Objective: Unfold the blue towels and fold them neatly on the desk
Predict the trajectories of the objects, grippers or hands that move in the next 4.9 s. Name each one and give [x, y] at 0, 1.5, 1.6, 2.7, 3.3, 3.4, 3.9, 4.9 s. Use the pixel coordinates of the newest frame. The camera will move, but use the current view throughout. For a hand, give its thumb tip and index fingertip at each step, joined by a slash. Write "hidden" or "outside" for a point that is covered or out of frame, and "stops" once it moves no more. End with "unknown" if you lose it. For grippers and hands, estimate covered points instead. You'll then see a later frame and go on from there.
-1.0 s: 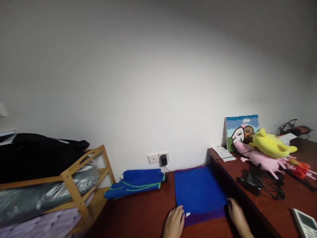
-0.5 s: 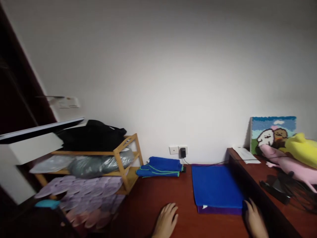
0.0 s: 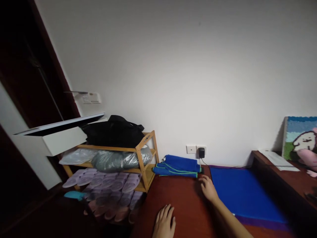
blue towel with white tag: [181, 163] hidden hidden hidden outside outside outside outside

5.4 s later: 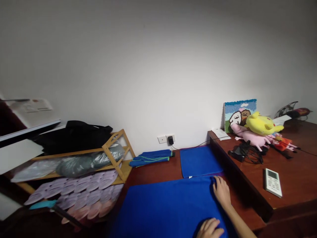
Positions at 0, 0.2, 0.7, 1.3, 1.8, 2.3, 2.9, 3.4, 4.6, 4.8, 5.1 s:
blue towel with white tag: [171, 208] [177, 213] [167, 206] stops
right hand: [215, 184]/[214, 177] [210, 193]/[210, 184] [198, 194]/[199, 185] [186, 190]/[187, 181] [214, 188]/[215, 180] [161, 194]/[162, 183] [215, 188]/[216, 181] [158, 191]/[162, 181] [205, 186]/[205, 177] [177, 195]/[177, 185] [198, 187]/[199, 179]

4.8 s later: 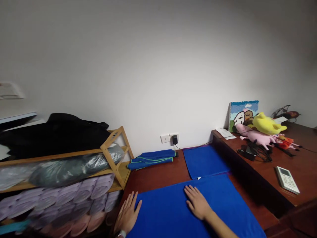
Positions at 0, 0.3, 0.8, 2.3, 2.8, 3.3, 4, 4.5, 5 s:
right hand: [189, 199]/[186, 187] [209, 189]/[208, 179] [223, 186]/[222, 177] [220, 182]/[219, 177] [201, 179]/[198, 178] [202, 186]/[198, 184] [193, 196]/[193, 186] [218, 192]/[219, 182] [197, 206]/[196, 193]

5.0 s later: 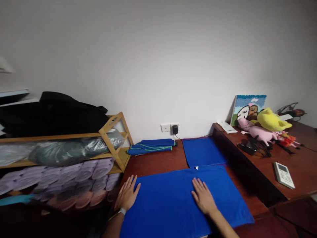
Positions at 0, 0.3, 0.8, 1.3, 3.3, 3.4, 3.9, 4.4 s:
left hand: [139, 185]/[135, 176] [137, 184]/[135, 175] [143, 214]/[147, 200] [144, 217]/[146, 201] [142, 218]/[144, 202] [142, 218]/[144, 202] [140, 218]/[142, 202] [121, 235]/[125, 217]
right hand: [193, 192]/[192, 181] [228, 188]/[225, 178] [161, 217]/[161, 198] [230, 205]/[226, 192] [216, 181]/[215, 172] [222, 180]/[221, 172] [223, 182]/[221, 173] [224, 184]/[221, 175]

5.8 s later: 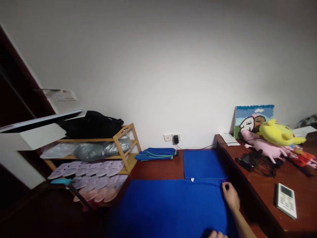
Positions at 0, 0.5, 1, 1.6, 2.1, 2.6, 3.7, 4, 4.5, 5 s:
blue towel with white tag: [173, 208] [174, 213] [138, 224] [118, 215] [117, 218] outside outside hidden outside [145, 204]
right hand: [223, 184]/[223, 186] [224, 186]/[224, 186] [176, 170]/[177, 169] [130, 186]/[130, 188] [129, 186]/[129, 188] [136, 178]/[139, 176] [178, 190]/[180, 182] [186, 193]/[187, 184] [175, 164]/[175, 162] [164, 194]/[162, 190]

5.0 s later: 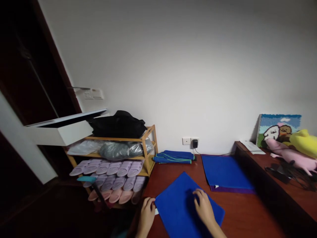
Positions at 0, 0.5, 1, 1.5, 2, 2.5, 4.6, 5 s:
blue towel with white tag: [187, 206] [190, 209] [184, 200] [185, 202] [204, 206] [215, 221] [177, 198] [177, 206]
left hand: [152, 203]/[157, 200] [160, 202]/[160, 195] [156, 198]/[158, 200] [154, 191]/[155, 192] [160, 166]/[160, 159] [167, 174]/[163, 166] [147, 192]/[150, 190] [146, 228]/[151, 221]
right hand: [196, 197]/[192, 193] [209, 228]/[206, 221] [189, 176]/[188, 174] [194, 172]/[196, 174] [249, 172]/[241, 166] [268, 184]/[256, 175] unknown

